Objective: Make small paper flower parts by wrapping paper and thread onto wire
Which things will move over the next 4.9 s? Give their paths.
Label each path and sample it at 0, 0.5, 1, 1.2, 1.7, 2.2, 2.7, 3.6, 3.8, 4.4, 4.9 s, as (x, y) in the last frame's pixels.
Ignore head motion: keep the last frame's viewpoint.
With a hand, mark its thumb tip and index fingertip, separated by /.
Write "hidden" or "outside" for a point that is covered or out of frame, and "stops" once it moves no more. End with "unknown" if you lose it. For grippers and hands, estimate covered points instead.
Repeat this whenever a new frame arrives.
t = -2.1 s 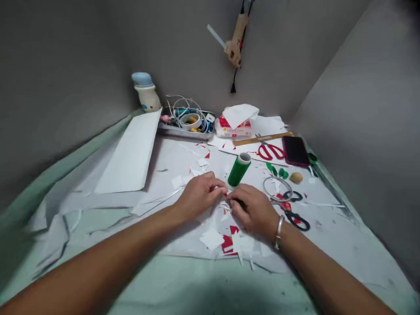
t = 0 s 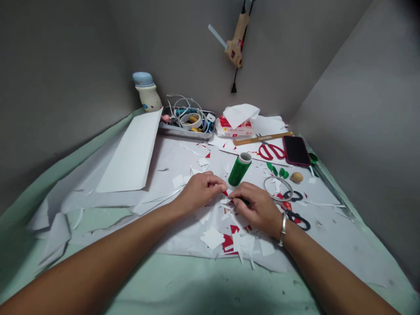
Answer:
left hand: (225, 187)/(226, 191) (228, 195)/(232, 201) (226, 188)/(228, 192) (227, 195)/(232, 198) (225, 190)/(232, 195) (225, 190)/(231, 195) (225, 189)/(228, 193) (223, 187)/(227, 191) (224, 189)/(229, 193) (224, 188)/(229, 193) (227, 195)/(231, 203)
right hand: (238, 200)/(229, 200) (236, 197)/(229, 196) (240, 195)/(232, 195) (240, 193)/(231, 192) (235, 202)/(227, 201) (233, 200)/(227, 201) (238, 192)/(232, 192) (234, 199)/(227, 200) (238, 193)/(231, 193) (233, 199)/(228, 200) (238, 193)/(231, 191)

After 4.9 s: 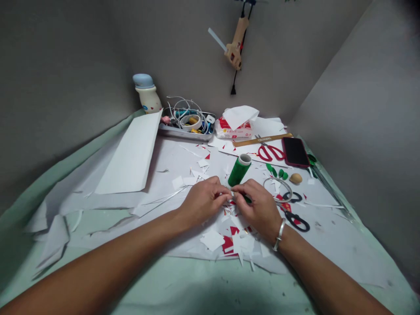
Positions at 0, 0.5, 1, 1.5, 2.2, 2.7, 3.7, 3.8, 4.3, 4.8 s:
left hand: (227, 196)/(231, 205) (224, 190)/(229, 196) (227, 195)/(231, 201) (223, 188)/(227, 193) (226, 194)/(232, 200) (224, 191)/(228, 194) (225, 193)/(230, 198) (226, 196)/(231, 203) (223, 188)/(227, 192) (227, 197)/(231, 204)
right hand: (238, 195)/(231, 192) (234, 202)/(228, 203) (238, 194)/(230, 191) (234, 201)/(227, 202) (234, 200)/(229, 201) (239, 195)/(232, 193) (238, 195)/(231, 192) (238, 195)/(230, 191) (235, 201)/(228, 202) (236, 196)/(229, 193)

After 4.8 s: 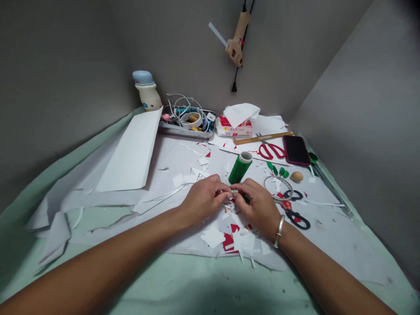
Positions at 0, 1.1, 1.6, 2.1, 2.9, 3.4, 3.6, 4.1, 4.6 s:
left hand: (228, 194)/(232, 201) (226, 190)/(231, 195) (225, 191)/(230, 196) (222, 185)/(226, 190) (223, 186)/(227, 191) (228, 195)/(233, 203) (227, 191)/(232, 197) (226, 192)/(231, 197) (223, 186)/(226, 190)
right hand: (237, 194)/(229, 191) (235, 198)/(229, 199) (239, 192)/(232, 189) (235, 200)/(228, 200) (235, 200)/(228, 201) (238, 194)/(229, 190) (235, 199)/(229, 201) (240, 193)/(231, 188) (236, 199)/(227, 199)

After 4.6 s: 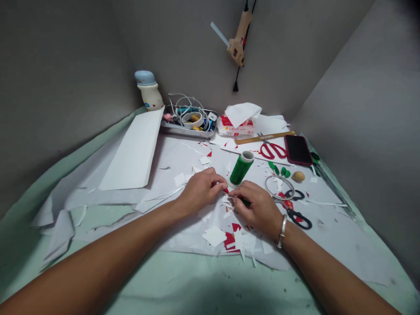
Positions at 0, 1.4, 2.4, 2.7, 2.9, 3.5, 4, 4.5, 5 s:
left hand: (224, 185)/(227, 189) (228, 191)/(233, 197) (224, 184)/(229, 189) (226, 189)/(231, 194) (229, 192)/(235, 198) (226, 188)/(231, 193) (225, 185)/(229, 189) (228, 191)/(234, 196) (226, 186)/(230, 192)
right hand: (237, 198)/(229, 197) (237, 196)/(229, 195) (237, 199)/(229, 198) (241, 192)/(232, 188) (237, 195)/(229, 193) (241, 192)/(233, 188) (237, 199)/(229, 197) (239, 195)/(229, 191) (235, 198)/(226, 194)

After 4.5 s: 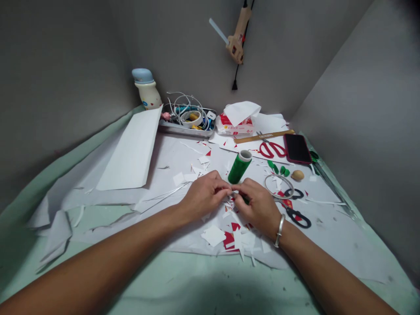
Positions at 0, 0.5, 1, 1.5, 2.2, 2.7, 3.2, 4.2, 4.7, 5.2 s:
left hand: (227, 190)/(233, 196) (225, 186)/(229, 192) (224, 186)/(227, 190) (226, 188)/(232, 193) (226, 187)/(231, 193) (227, 188)/(233, 193) (228, 190)/(233, 196) (231, 190)/(236, 196) (224, 182)/(229, 187) (231, 190)/(236, 198)
right hand: (238, 195)/(229, 191) (234, 198)/(225, 194) (232, 196)/(225, 198) (237, 187)/(230, 185) (234, 195)/(228, 197) (239, 188)/(232, 187) (236, 192)/(229, 192) (238, 189)/(230, 187) (235, 193)/(228, 195) (238, 191)/(231, 189)

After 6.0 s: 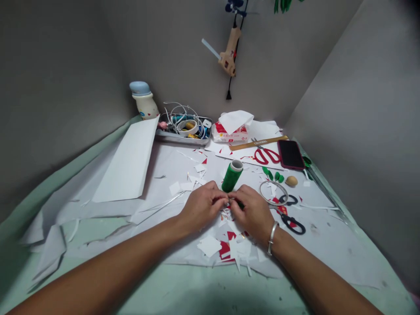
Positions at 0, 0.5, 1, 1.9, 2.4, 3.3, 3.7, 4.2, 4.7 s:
left hand: (225, 199)/(230, 206) (221, 194)/(226, 198) (222, 195)/(227, 200) (222, 193)/(226, 198) (225, 199)/(231, 205) (226, 200)/(231, 204) (220, 193)/(225, 197) (223, 196)/(228, 201) (225, 199)/(230, 204)

